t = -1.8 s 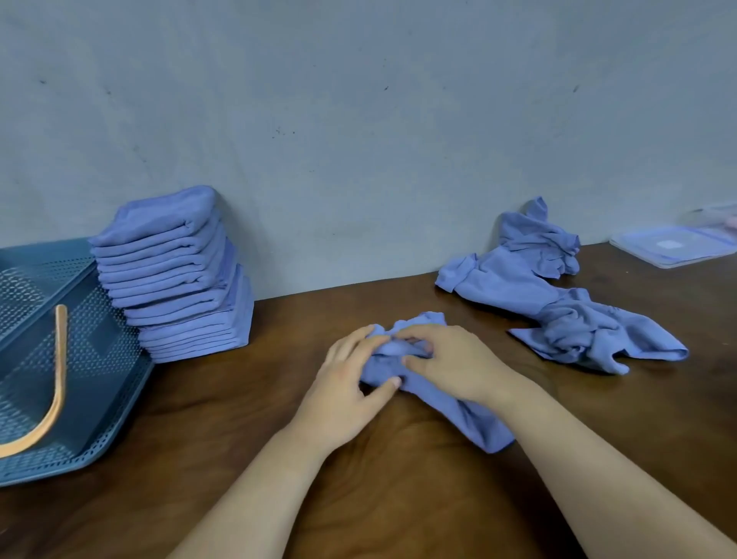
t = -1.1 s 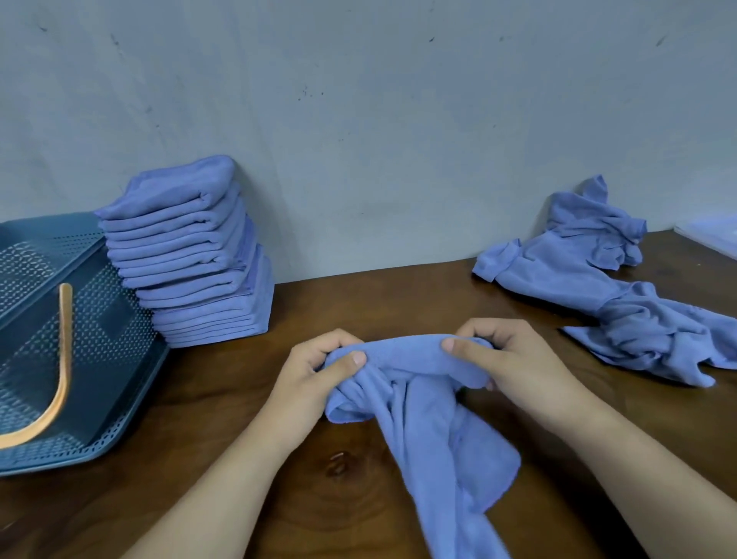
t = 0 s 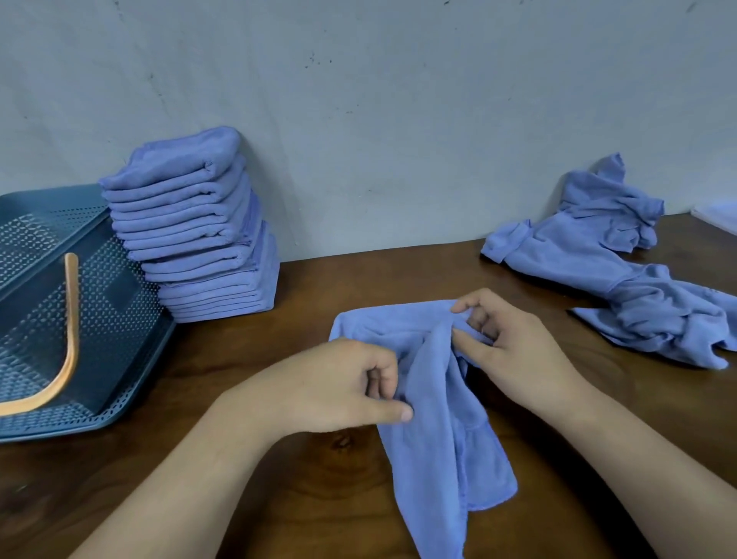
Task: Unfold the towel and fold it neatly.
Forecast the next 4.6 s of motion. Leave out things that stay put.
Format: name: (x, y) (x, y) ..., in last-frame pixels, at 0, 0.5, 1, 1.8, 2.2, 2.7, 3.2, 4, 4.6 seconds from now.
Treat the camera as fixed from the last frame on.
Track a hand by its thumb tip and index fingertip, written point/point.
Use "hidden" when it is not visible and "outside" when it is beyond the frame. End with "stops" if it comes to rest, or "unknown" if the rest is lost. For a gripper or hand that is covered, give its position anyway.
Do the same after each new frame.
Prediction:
blue microfiber towel: (432, 398) (418, 399) (411, 381) (425, 370) (419, 376) (397, 341) (388, 346) (395, 350) (388, 354)
left hand: (410, 417)/(384, 405) (396, 372)/(363, 387) (383, 321)/(363, 356) (363, 353)/(346, 364) (358, 390)/(340, 391) (329, 274)/(313, 240) (340, 348)/(333, 353) (324, 357)/(298, 374) (366, 437)/(374, 442)
right hand: (453, 334)/(458, 321) (454, 417)/(422, 381) (487, 343)/(486, 333) (528, 278)/(526, 283) (513, 278)/(511, 281) (483, 291)/(483, 242) (422, 399)/(407, 384) (472, 336)/(490, 340) (484, 401)/(478, 400)

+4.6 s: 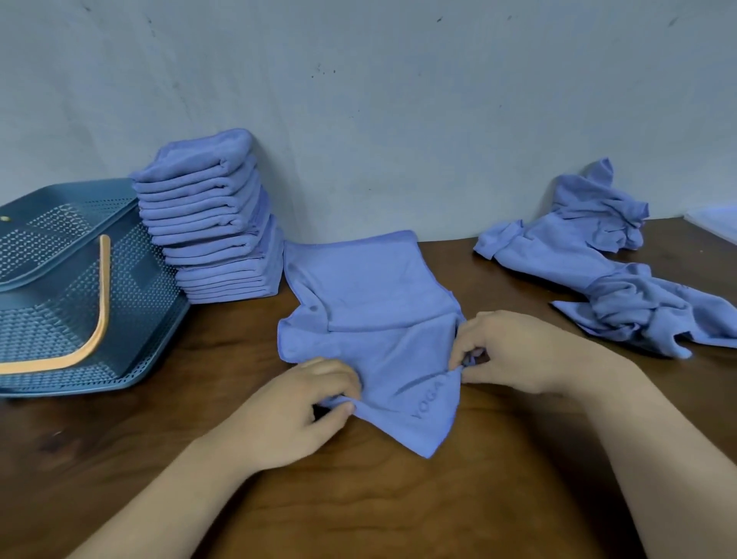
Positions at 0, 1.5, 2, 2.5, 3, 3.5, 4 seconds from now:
blue microfiber towel: (374, 332) (366, 349) (382, 391) (369, 393) (379, 422) (385, 381) (380, 375)
left hand: (351, 403)/(357, 407) (357, 406)/(342, 421) (326, 370)/(332, 377) (360, 419)/(364, 379) (332, 385)/(341, 374) (309, 302)/(311, 289) (300, 295)/(306, 288)
right hand: (458, 377)/(453, 375) (435, 339)/(418, 354) (435, 338)/(418, 349) (380, 410)/(366, 365) (412, 384)/(396, 350) (426, 294)/(420, 274) (435, 277)/(428, 260)

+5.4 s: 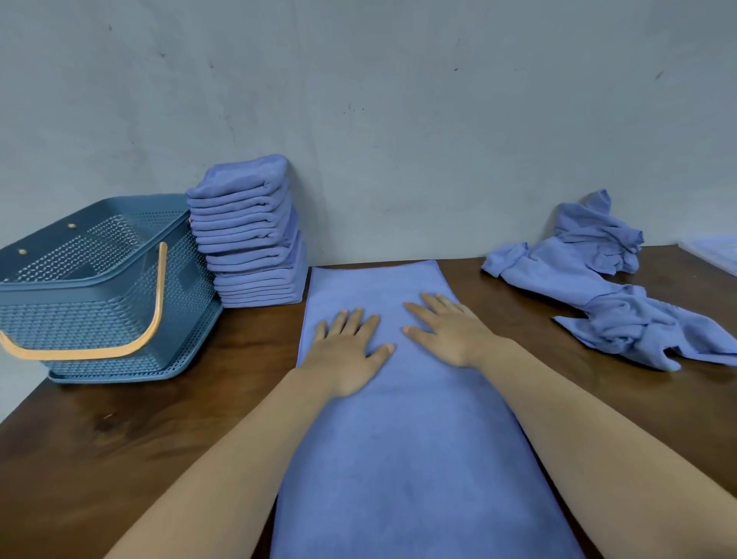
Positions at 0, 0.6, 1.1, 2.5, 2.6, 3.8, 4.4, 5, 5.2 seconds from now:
blue microfiber towel: (403, 403) (395, 380) (399, 389) (408, 492) (410, 481) (402, 404) (391, 353) (392, 370) (393, 407)
left hand: (390, 344)/(376, 313) (370, 290)/(348, 270) (357, 287)/(351, 272) outside (317, 546)/outside (399, 467)/(389, 467) (304, 278)/(314, 295) (378, 367)/(369, 336) (381, 405)/(372, 362)
right hand: (405, 327)/(405, 300) (405, 285)/(411, 266) (413, 282)/(412, 264) outside outside (500, 407)/(497, 426) (455, 292)/(456, 270) (409, 360)/(404, 330) (416, 397)/(410, 356)

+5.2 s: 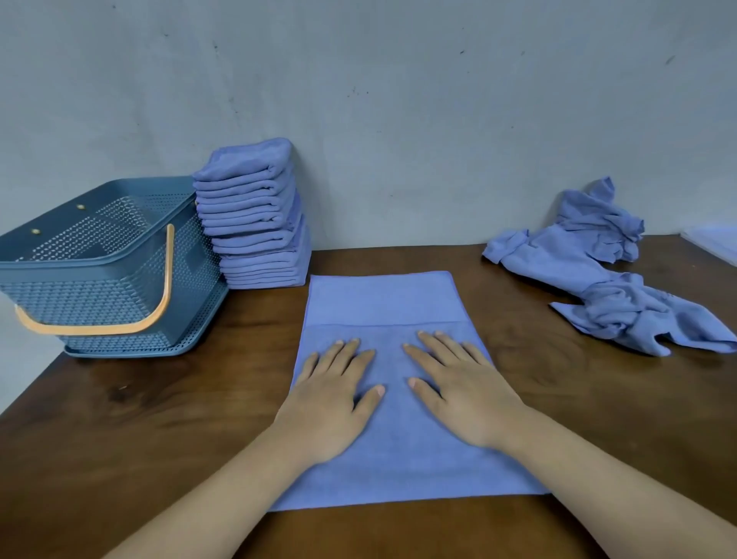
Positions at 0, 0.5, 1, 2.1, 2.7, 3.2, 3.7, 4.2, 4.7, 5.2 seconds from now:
blue microfiber towel: (391, 386) (401, 442) (400, 423) (398, 405) (399, 395) (400, 401) (398, 401) (397, 394) (396, 387) (396, 386)
left hand: (380, 384)/(372, 344) (385, 442)/(376, 388) (330, 323)/(329, 307) (314, 365)/(314, 357) (309, 313)/(310, 315) (328, 328)/(325, 319) (312, 324)/(324, 309) (313, 313)/(318, 295) (317, 311)/(321, 293) (321, 291)/(324, 280)
right hand: (413, 377)/(408, 339) (423, 435)/(415, 382) (443, 328)/(434, 304) (473, 368)/(464, 358) (467, 312)/(465, 312) (455, 321)/(443, 315) (458, 316)/(440, 304) (451, 305)/(435, 296) (461, 291)/(444, 280) (451, 301)/(440, 293)

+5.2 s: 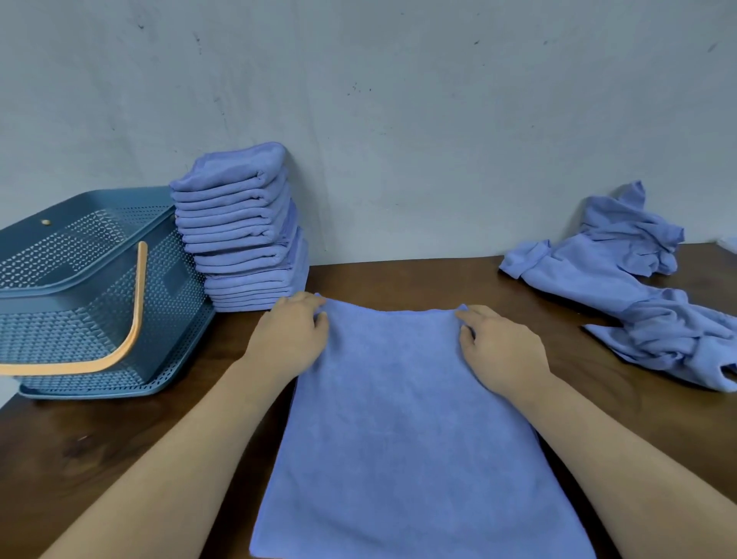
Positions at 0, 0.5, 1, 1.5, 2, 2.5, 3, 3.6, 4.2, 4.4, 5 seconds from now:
blue microfiber towel: (409, 426) (406, 426) (410, 427) (410, 411) (408, 404) (409, 415) (415, 425) (415, 430) (415, 428) stops
left hand: (320, 313)/(323, 301) (314, 326)/(319, 308) (348, 324)/(346, 305) (353, 328)/(346, 305) (383, 390)/(384, 357) (380, 442)/(362, 380) (381, 520)/(356, 416) outside/(415, 532) (448, 541)/(428, 536) (443, 526)/(431, 523) (322, 540)/(330, 521)
right hand: (470, 324)/(455, 313) (473, 322)/(462, 308) (488, 304)/(470, 282) (424, 337)/(431, 301) (431, 396)/(423, 355) (428, 452)/(427, 386) (499, 506)/(496, 417) (516, 529)/(494, 522) outside/(477, 545) (453, 552)/(450, 527) (570, 532)/(543, 501)

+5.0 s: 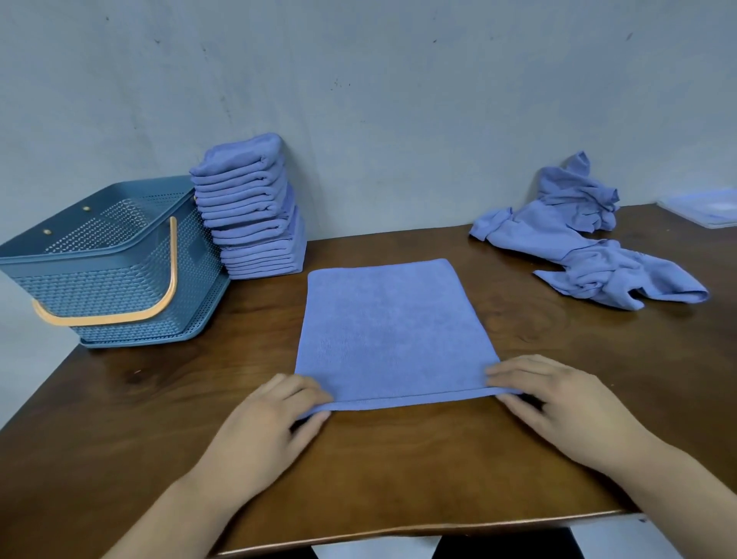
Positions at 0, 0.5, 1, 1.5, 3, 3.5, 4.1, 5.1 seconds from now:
blue microfiber towel: (391, 334) (393, 335) (394, 337) (394, 311) (390, 306) (388, 299) stops
left hand: (327, 411)/(332, 405) (287, 414)/(299, 402) (290, 412)/(297, 412) (291, 318)/(301, 316) (317, 279)/(321, 273) (380, 286)/(377, 272) (384, 302)/(371, 270) (323, 314)/(310, 324)
right hand: (501, 398)/(484, 382) (515, 388)/(496, 376) (518, 384)/(502, 377) (505, 290)/(491, 282) (456, 272)/(445, 270) (398, 295)/(398, 274) (400, 303)/(402, 268) (400, 307)/(399, 275)

